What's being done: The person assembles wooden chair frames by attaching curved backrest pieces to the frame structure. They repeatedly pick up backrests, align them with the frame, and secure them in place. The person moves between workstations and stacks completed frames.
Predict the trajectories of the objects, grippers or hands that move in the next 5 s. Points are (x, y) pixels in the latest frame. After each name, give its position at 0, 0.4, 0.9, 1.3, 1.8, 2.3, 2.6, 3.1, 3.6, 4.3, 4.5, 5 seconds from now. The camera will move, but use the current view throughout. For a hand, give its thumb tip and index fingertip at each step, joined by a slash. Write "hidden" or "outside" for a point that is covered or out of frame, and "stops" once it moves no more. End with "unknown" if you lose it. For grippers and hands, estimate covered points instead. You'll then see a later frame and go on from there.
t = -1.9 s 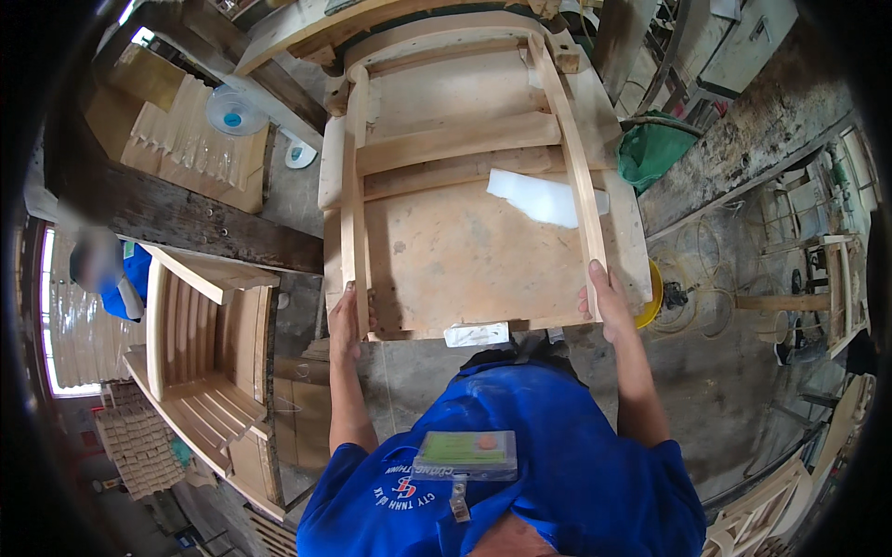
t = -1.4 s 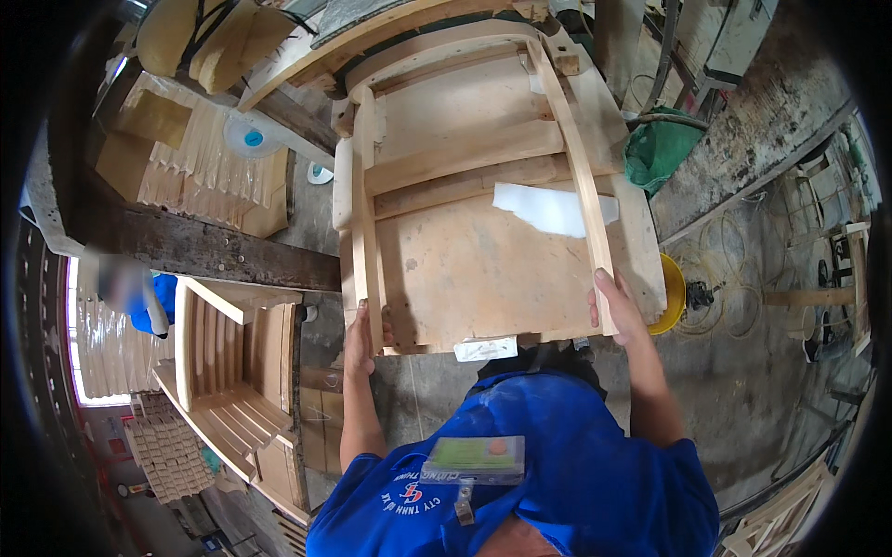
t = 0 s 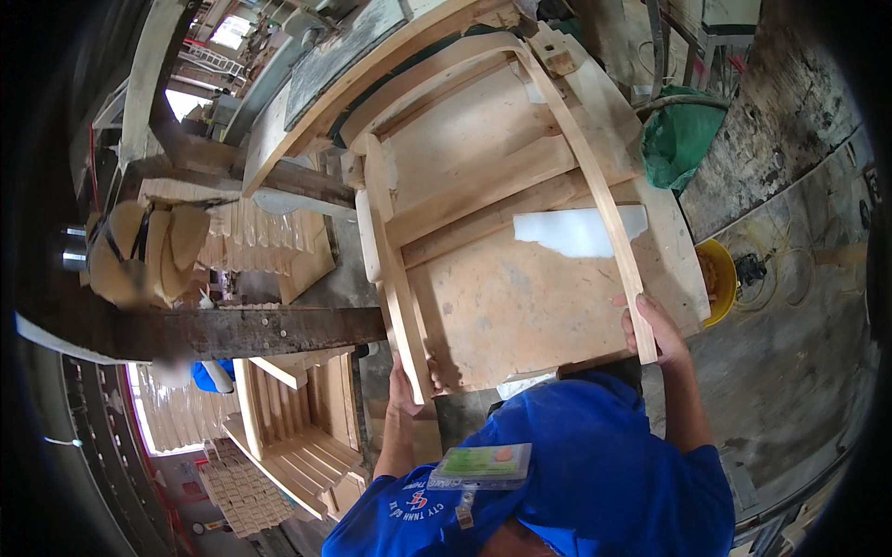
wooden chair frame with curved backrest: (478, 189) (480, 188) (479, 191) (473, 194) (475, 192) (480, 190) (483, 189) (484, 187) (480, 187) (477, 188) (474, 190) (480, 213)
left hand: (400, 348)/(435, 359) (404, 355)/(427, 367) (412, 354)/(433, 366) (414, 353)/(436, 363) (417, 348)/(442, 357) (413, 348)/(439, 359) (412, 348)/(436, 359) (412, 352)/(434, 365) (410, 353)/(431, 364) (416, 353)/(435, 354) (412, 353)/(436, 359) (402, 376)/(432, 385)
right hand: (640, 294)/(622, 304) (630, 294)/(625, 310) (639, 293)/(631, 308) (643, 295)/(634, 308) (646, 284)/(637, 301) (642, 287)/(633, 302) (640, 291)/(632, 304) (637, 293)/(632, 307) (638, 291)/(635, 308) (646, 285)/(638, 305) (645, 283)/(636, 303) (651, 322)/(640, 338)

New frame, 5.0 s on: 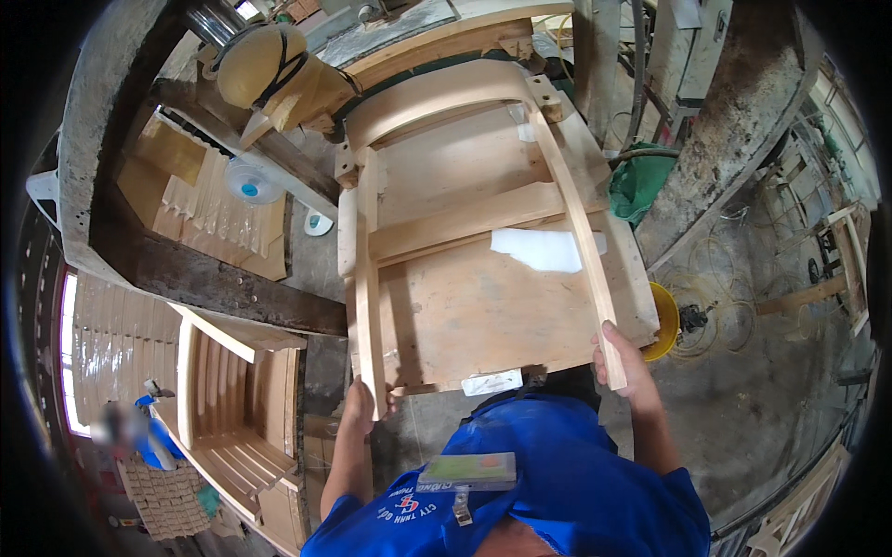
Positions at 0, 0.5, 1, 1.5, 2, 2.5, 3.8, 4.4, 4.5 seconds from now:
wooden chair frame with curved backrest: (466, 220) (461, 238) (506, 259) (515, 296) (521, 365) (624, 462) (750, 507) hidden hidden
left hand: (359, 373)/(390, 385) (356, 323)/(362, 324) (407, 253)/(428, 247) (411, 307)/(430, 294) (447, 412)/(441, 384) (570, 512)/(586, 457) (749, 543)/(774, 510) (836, 447)/(844, 430) unknown
right hand: (609, 325)/(598, 344) (609, 353)/(595, 372) (599, 397)/(594, 404) (608, 435)/(608, 431) (613, 426)/(631, 407) (669, 483)/(683, 469) (720, 529)/(726, 525) unknown

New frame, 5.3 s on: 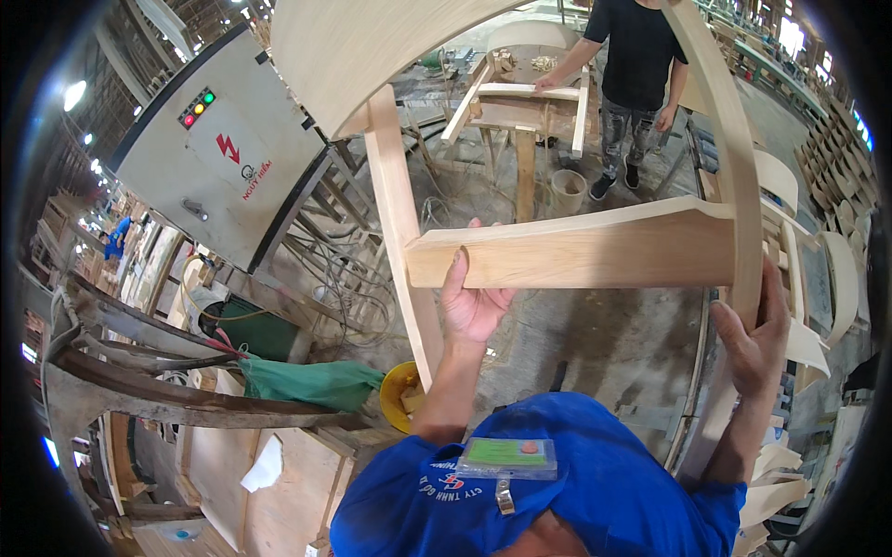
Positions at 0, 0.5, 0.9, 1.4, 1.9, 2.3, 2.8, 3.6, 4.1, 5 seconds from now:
wooden chair frame with curved backrest: (571, 251) (568, 203) (589, 182) (577, 159) (526, 117) (505, 95) (521, 66) (519, 65) (518, 66) (524, 81)
left hand: (456, 254)/(475, 223) (457, 247)/(468, 220) (491, 236)/(493, 217) (491, 230)/(488, 215) (452, 184)/(450, 177) (448, 142)/(447, 138) (498, 87)/(503, 87) (504, 79)/(507, 84) (529, 88)/(533, 94) (502, 356)/(501, 365)
right hand: (718, 307)/(753, 250) (674, 227)/(687, 173) (659, 205)/(660, 170) (640, 183)/(638, 150) (605, 159)/(601, 140) (598, 177)/(602, 169) (595, 157)/(598, 158) (577, 140)/(581, 141) (575, 135)/(591, 138) (583, 145)/(572, 156)

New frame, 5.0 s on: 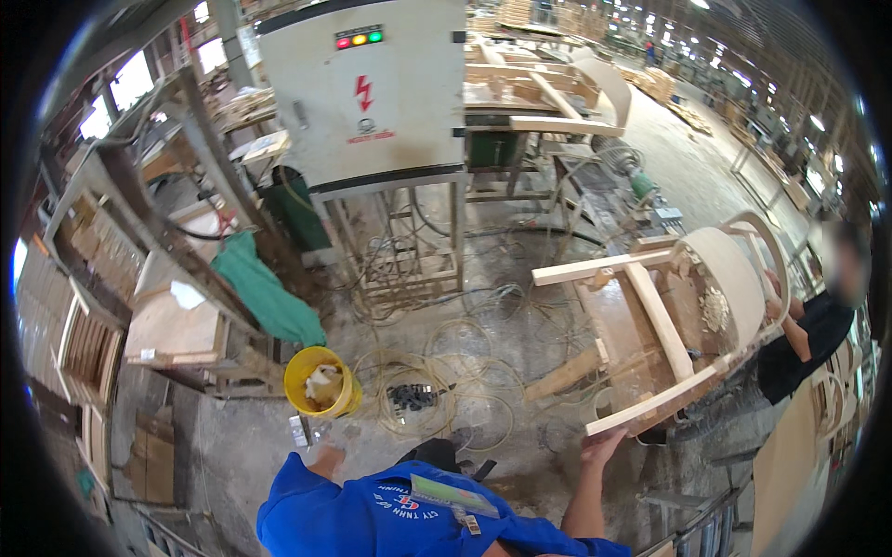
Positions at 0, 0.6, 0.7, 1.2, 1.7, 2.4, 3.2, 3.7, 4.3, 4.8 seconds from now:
H-shaped wooden chair frame: (67, 341) (67, 341) (67, 341) (67, 341) (67, 341) (67, 341) (67, 331) (76, 361) (152, 400) (181, 333)
left hand: (351, 443)/(347, 444) (304, 477)/(311, 478) (277, 483)/(283, 483) (266, 537)/(270, 536) (231, 510)/(233, 509) (116, 439)/(119, 438) (77, 386)/(77, 386) (100, 433)/(97, 434) (133, 439)/(133, 438) (146, 351)/(145, 345)
right hand: (628, 427)/(609, 421) (453, 457)/(461, 463) (420, 433)/(425, 435) (300, 444)/(300, 440) (257, 423)/(256, 422) (116, 335)/(119, 337) (104, 314)/(108, 308) (115, 348)/(114, 338) (188, 403)/(197, 394) (213, 367)/(227, 364)

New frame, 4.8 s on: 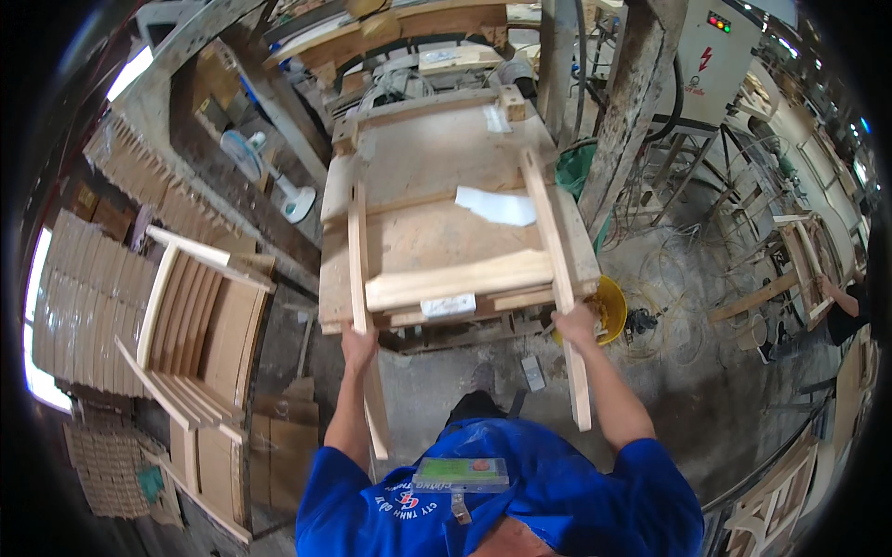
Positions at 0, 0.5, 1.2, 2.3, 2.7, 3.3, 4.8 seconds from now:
curved wooden backrest piece: hidden hidden outside outside (732, 422) (611, 313) (487, 154)
left hand: (374, 325)/(356, 316) (373, 328)/(352, 314) (603, 356)/(609, 342) outside (770, 427)/(770, 410) (528, 370)/(510, 371) (331, 179)/(331, 174)
right hand: (554, 315)/(567, 306) (548, 327)/(566, 317) outside unknown

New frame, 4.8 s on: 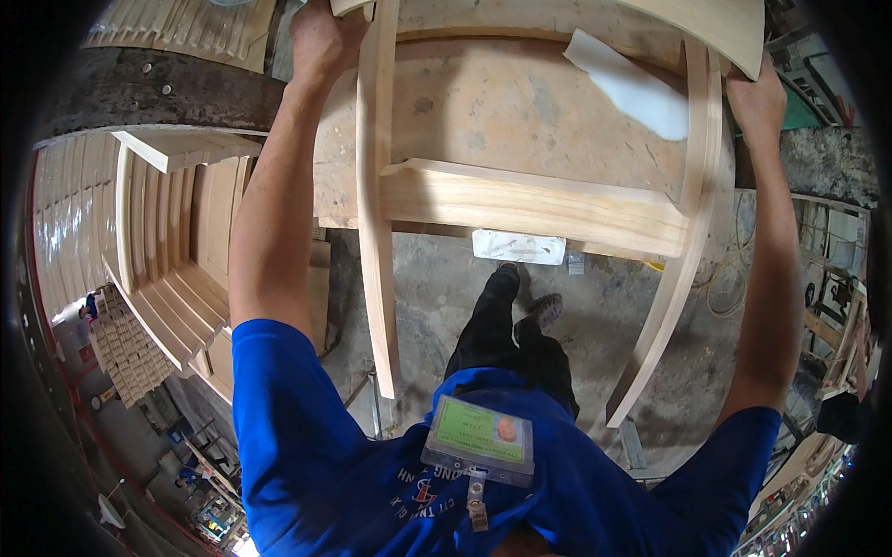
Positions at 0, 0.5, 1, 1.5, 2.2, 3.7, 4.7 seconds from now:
H-shaped wooden chair frame: (532, 206) (532, 206) (532, 206) (532, 206) (532, 206) (532, 206) (537, 155)
curved wooden backrest piece: (683, 17) (695, 15) (727, 28) (717, 4) outside outside outside
left hand: outside (355, 8)/outside (340, 3)/outside outside unknown
right hand: (734, 57)/(745, 39) (729, 54)/(742, 40) (728, 31)/(734, 17) (742, 55)/(750, 49) (729, 49)/(741, 33) unknown

